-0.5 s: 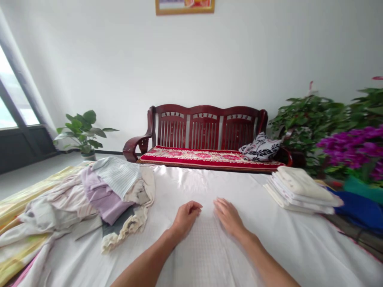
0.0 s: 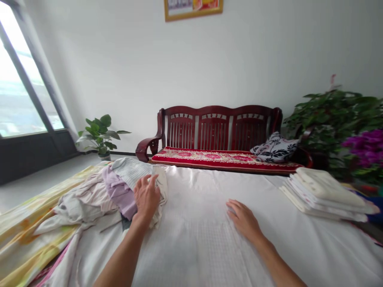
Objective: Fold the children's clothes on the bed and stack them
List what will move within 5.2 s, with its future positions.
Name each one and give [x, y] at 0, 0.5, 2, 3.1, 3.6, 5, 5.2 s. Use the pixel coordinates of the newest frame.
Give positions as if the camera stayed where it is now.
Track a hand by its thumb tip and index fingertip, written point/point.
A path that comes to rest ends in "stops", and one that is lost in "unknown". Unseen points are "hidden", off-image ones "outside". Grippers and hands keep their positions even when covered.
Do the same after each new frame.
cream child's top with light blue ribbed vest: [133, 171] [135, 169] [217, 189] [215, 224] [226, 192] [216, 214] [219, 214]
left hand: [156, 187]/[158, 177] [155, 167]/[157, 164] [185, 169]/[185, 157] [163, 175]/[167, 170] [141, 138]/[141, 130] [183, 213]/[187, 208] [205, 216]/[206, 207]
right hand: [230, 210]/[225, 204] [231, 208]/[225, 204] [268, 193]/[265, 187] [271, 187]/[270, 188] [304, 142]/[305, 140] unknown

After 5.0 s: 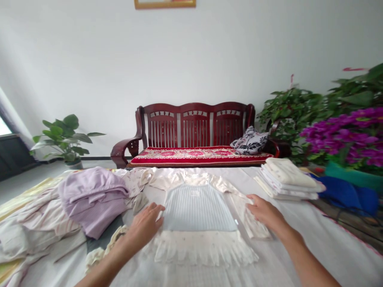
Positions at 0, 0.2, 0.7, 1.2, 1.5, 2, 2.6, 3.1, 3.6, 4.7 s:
left hand: [161, 218]/[166, 212] [185, 217]/[186, 207] [191, 225]/[192, 209] [184, 217]/[187, 207] [175, 193]/[175, 183] [173, 185]/[179, 182] [172, 185]/[171, 183] [173, 189]/[171, 186] [172, 177]/[169, 173] [156, 178]/[154, 173]

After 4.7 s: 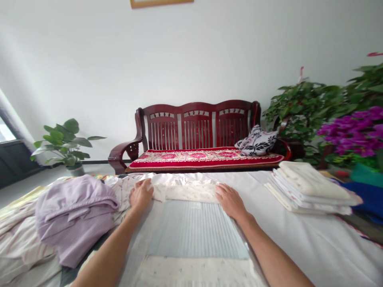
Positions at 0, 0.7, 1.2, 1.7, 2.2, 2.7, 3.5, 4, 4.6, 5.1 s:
left hand: [151, 187]/[150, 180] [183, 201]/[194, 198] [170, 199]/[175, 194] [169, 200]/[173, 193] [172, 199]/[178, 196] [171, 200]/[179, 198] [174, 186]/[178, 185] [170, 177]/[170, 180] [185, 192]/[183, 183] [182, 195]/[180, 185]
right hand: [217, 193]/[215, 187] [219, 192]/[216, 186] [197, 200]/[192, 195] [220, 186]/[216, 183] [218, 188]/[220, 181] [219, 185]/[218, 184] [225, 191]/[220, 181] [222, 186]/[218, 181] [226, 190]/[220, 182] [213, 199]/[209, 190]

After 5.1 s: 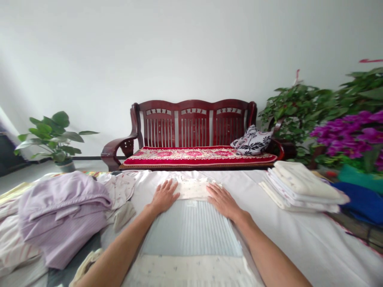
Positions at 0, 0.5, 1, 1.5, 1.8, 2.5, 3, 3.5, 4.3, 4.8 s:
cream child's top with light blue ribbed vest: [191, 230] [192, 232] [193, 232] [192, 234] [192, 206] [192, 208] [192, 206] [193, 205] [193, 196] [191, 193]
left hand: [178, 193]/[177, 183] [147, 221]/[158, 207] [147, 244]/[161, 224] [152, 232]/[160, 230] [154, 210]/[156, 220] [152, 222]/[150, 203] [150, 224]/[158, 211] [152, 215]/[156, 212] [157, 182]/[158, 178] [163, 178]/[162, 180]
right hand: [209, 197]/[206, 188] [233, 212]/[222, 200] [234, 237]/[220, 228] [239, 246]/[223, 242] [229, 213]/[236, 226] [231, 217]/[233, 205] [239, 223]/[227, 208] [236, 222]/[227, 216] [228, 187]/[225, 184] [217, 177]/[218, 177]

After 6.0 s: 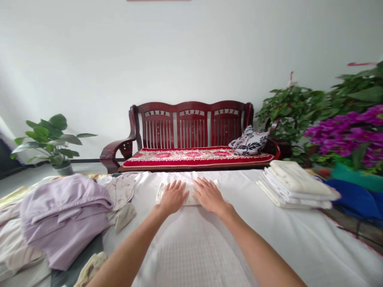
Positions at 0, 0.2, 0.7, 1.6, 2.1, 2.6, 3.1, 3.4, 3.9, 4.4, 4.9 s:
cream child's top with light blue ribbed vest: [190, 194] [192, 194] [189, 194] [189, 192] [200, 190] [207, 192] [211, 191] [208, 192] [202, 193] [181, 213] [181, 215]
left hand: [186, 192]/[185, 184] [185, 195]/[186, 186] [164, 189]/[160, 182] [173, 181]/[170, 183] [199, 174]/[196, 176] [203, 177]/[201, 173] [214, 196]/[212, 187] [202, 189]/[196, 181] [199, 188]/[198, 184] [174, 210]/[174, 199] [174, 211]/[173, 202]
right hand: [196, 190]/[195, 181] [202, 192]/[203, 184] [214, 190]/[214, 183] [188, 204]/[190, 189] [193, 200]/[190, 188] unknown

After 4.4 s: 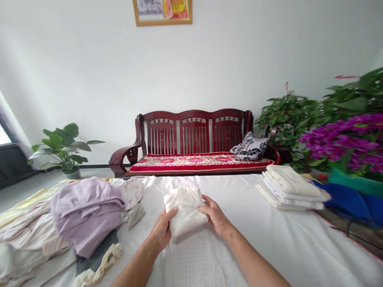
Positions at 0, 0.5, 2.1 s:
left hand: [180, 208]/[179, 200] [180, 209]/[178, 202] [173, 200]/[182, 197]

